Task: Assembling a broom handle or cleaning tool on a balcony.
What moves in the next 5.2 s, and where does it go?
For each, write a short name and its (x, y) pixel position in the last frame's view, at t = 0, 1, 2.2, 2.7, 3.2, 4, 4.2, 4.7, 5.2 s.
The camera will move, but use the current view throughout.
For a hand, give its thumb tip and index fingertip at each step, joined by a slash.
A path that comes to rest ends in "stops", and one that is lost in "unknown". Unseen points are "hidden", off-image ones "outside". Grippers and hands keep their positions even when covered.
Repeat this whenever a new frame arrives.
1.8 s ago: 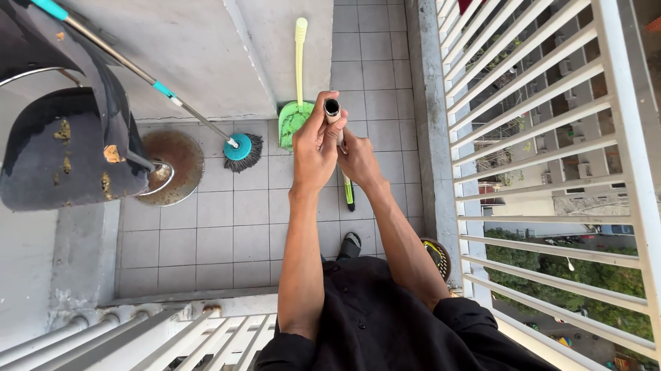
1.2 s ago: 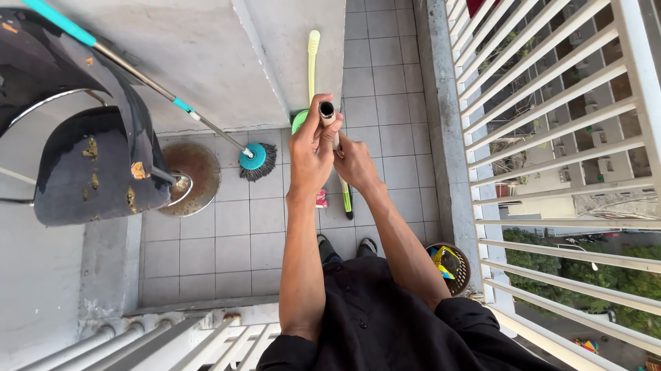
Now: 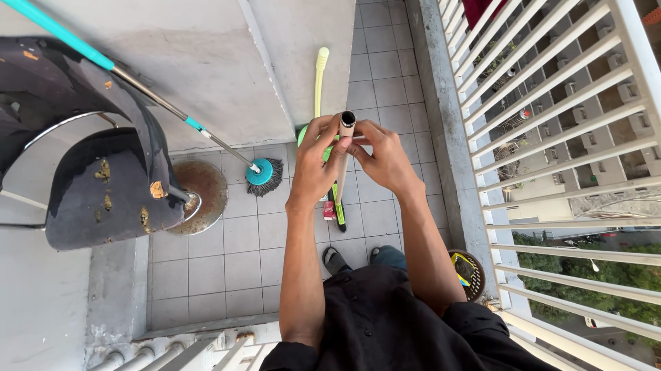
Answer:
broom with beige handle and green head: (342, 165) (383, 138) (341, 241) (326, 270) (317, 226) (341, 227) (340, 231) (344, 239) (348, 228)
left hand: (351, 139)/(347, 114) (379, 116)/(374, 84) (323, 214)/(303, 202) (308, 248)/(282, 242) (321, 222)/(299, 217) (343, 230)/(328, 223) (343, 232)/(327, 227) (347, 235)/(325, 236) (346, 223)/(327, 226)
right hand: (346, 143)/(346, 126) (375, 102)/(376, 90) (314, 209)/(302, 198) (296, 245)/(282, 238) (309, 223)/(298, 216) (333, 227)/(320, 223) (333, 231)/(321, 227) (343, 239)/(327, 236) (345, 227)/(334, 222)

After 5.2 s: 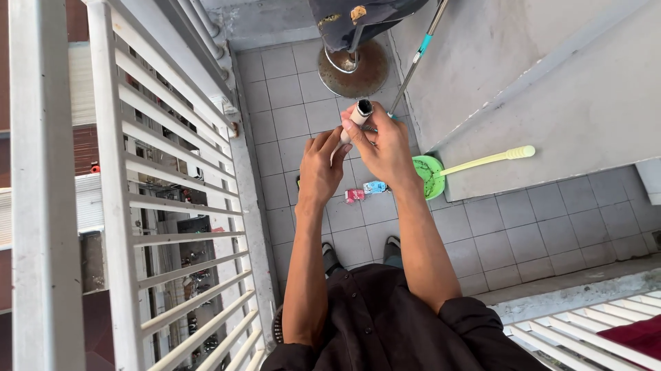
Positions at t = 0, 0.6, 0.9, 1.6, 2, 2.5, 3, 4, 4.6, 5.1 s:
broom with beige handle and green head: (345, 138) (398, 143) (426, 141) (455, 138) (447, 143) (416, 151) (374, 159) (418, 155) (471, 148) (494, 148)
left hand: (349, 145)/(345, 125) (397, 148)/(395, 123) (422, 149)/(421, 124) (449, 145)/(449, 120) (439, 152)/(437, 129) (413, 154)/(408, 143) (378, 163)/(372, 152) (419, 156)/(411, 152) (464, 153)/(456, 146) (483, 152)/(475, 143)
right hand: (347, 122)/(350, 114) (410, 122)/(417, 116) (440, 125)/(449, 117) (472, 121)/(482, 110) (464, 125)/(472, 115) (431, 133)/(438, 125) (389, 144)/(393, 138) (439, 140)/(440, 134) (498, 135)/(502, 129) (520, 135)/(525, 128)

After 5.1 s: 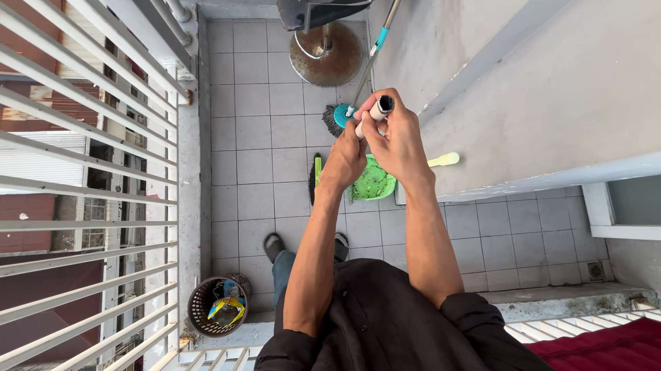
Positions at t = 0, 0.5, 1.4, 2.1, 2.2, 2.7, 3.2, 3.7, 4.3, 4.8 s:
broom with beige handle and green head: (360, 131) (332, 140) (274, 147) (310, 140) (320, 138) (344, 134) (348, 138) (345, 142) (364, 137) (392, 134)
small red drink carton: (288, 176) (288, 176) (288, 176) hidden hidden hidden hidden hidden (321, 182) (341, 184)
left hand: (366, 138)/(360, 128) (339, 147)/(335, 136) (285, 156)/(282, 144) (324, 145)/(313, 124) (332, 144)/(324, 128) (354, 141)/(348, 127) (354, 142)/(346, 135) (350, 147)/(344, 140) (369, 141)/(363, 133) (394, 136)/(387, 130)
right hand: (364, 114)/(368, 107) (336, 121)/(338, 116) (274, 133)/(275, 129) (310, 124)/(313, 117) (318, 122)/(321, 115) (341, 120)/(346, 114) (353, 121)/(356, 115) (355, 128)/(357, 120) (376, 125)/(385, 113) (401, 121)/(412, 109)

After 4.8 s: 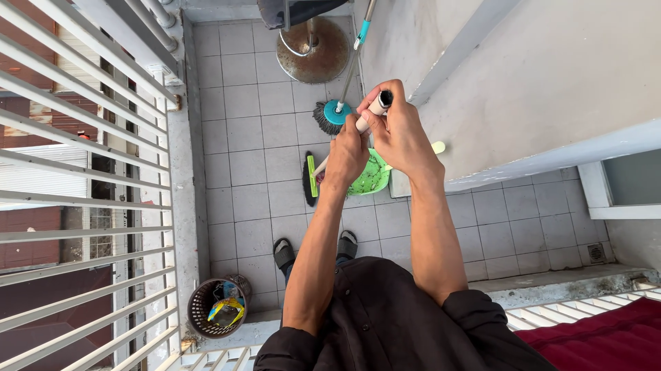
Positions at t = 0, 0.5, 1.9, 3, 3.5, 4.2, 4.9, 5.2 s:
broom with beige handle and green head: (362, 125) (382, 127) (331, 124) (323, 116) (378, 116) (399, 118) (350, 126) (336, 126)
left hand: (367, 127)/(360, 121) (387, 128)/(379, 126) (336, 132)/(336, 106) (319, 131)/(321, 91) (369, 131)/(377, 93) (390, 131)/(396, 99) (345, 139)/(350, 101) (330, 141)/(336, 105)
right hand: (365, 111)/(374, 98) (387, 114)/(399, 100) (329, 117)/(331, 106) (318, 114)/(324, 101) (376, 115)/(383, 100) (399, 116)/(406, 100) (346, 122)/(353, 107) (331, 125)/(340, 112)

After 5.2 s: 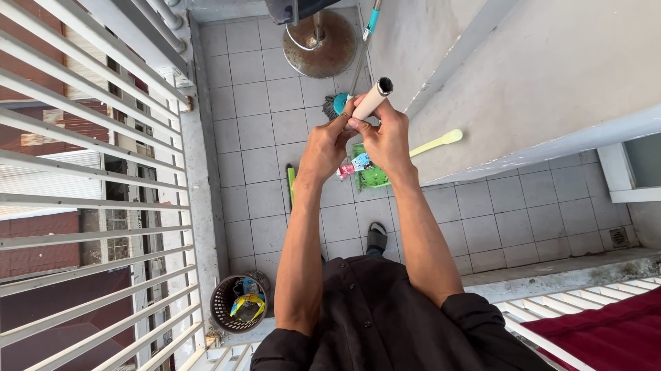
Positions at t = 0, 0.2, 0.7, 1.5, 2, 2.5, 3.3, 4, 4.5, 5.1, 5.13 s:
broom with beige handle and green head: (355, 117) (353, 118) (374, 116) (422, 110) (428, 110) (419, 112) (389, 117) (378, 118) (397, 114) (413, 112) (412, 112)
small blue and white drink carton: (362, 162) (362, 162) (362, 162) (362, 162) (362, 162) (362, 162) (362, 162) (362, 162) (375, 159) (383, 157) (383, 156)
left hand: (348, 134)/(354, 97) (345, 134)/(351, 97) (371, 128)/(375, 95) (421, 115)/(425, 82) (428, 114)/(432, 83) (422, 116)/(423, 81) (391, 121)/(392, 85) (377, 121)/(380, 89) (398, 119)/(398, 84) (412, 118)/(415, 81) (412, 118)/(414, 81)
right hand: (350, 116)/(359, 103) (348, 117)/(356, 104) (370, 114)/(378, 102) (421, 109)/(427, 92) (426, 110)/(435, 92) (418, 110)/(426, 91) (389, 115)/(396, 96) (376, 116)/(382, 100) (395, 113)/(401, 93) (413, 111)/(417, 89) (412, 111)/(417, 89)

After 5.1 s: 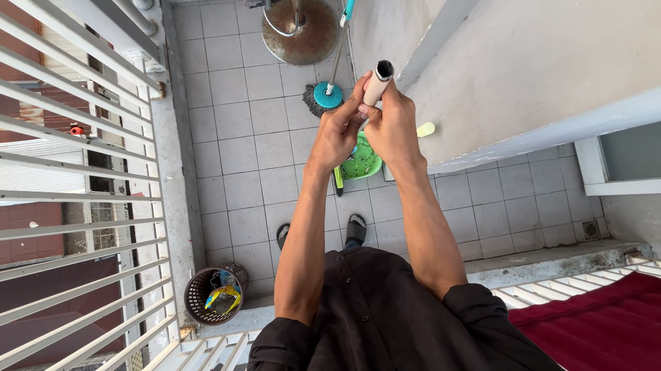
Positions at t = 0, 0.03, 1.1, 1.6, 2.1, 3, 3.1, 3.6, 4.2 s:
broom with beige handle and green head: (367, 106) (366, 106) (361, 109) (348, 116) (355, 115) (386, 112) (388, 112) (397, 104) (379, 106)
small red drink carton: hidden hidden hidden hidden hidden hidden hidden (375, 168) (360, 172)
small blue and white drink carton: (353, 150) (354, 149) (358, 151) (360, 153) (360, 153) (360, 153) (360, 153) (368, 154) (367, 155)
left hand: (367, 112)/(367, 73) (367, 112)/(366, 73) (362, 114)/(361, 74) (350, 122)/(347, 82) (354, 120)/(350, 82) (386, 113)/(383, 80) (389, 112)/(387, 81) (398, 108)/(397, 73) (381, 109)/(380, 72)
right hand: (368, 104)/(370, 82) (367, 105)/(370, 81) (361, 105)/(366, 81) (347, 112)/(349, 92) (355, 113)/(355, 93) (386, 106)/(388, 89) (389, 106)/(390, 89) (396, 101)/(400, 82) (377, 102)/(381, 83)

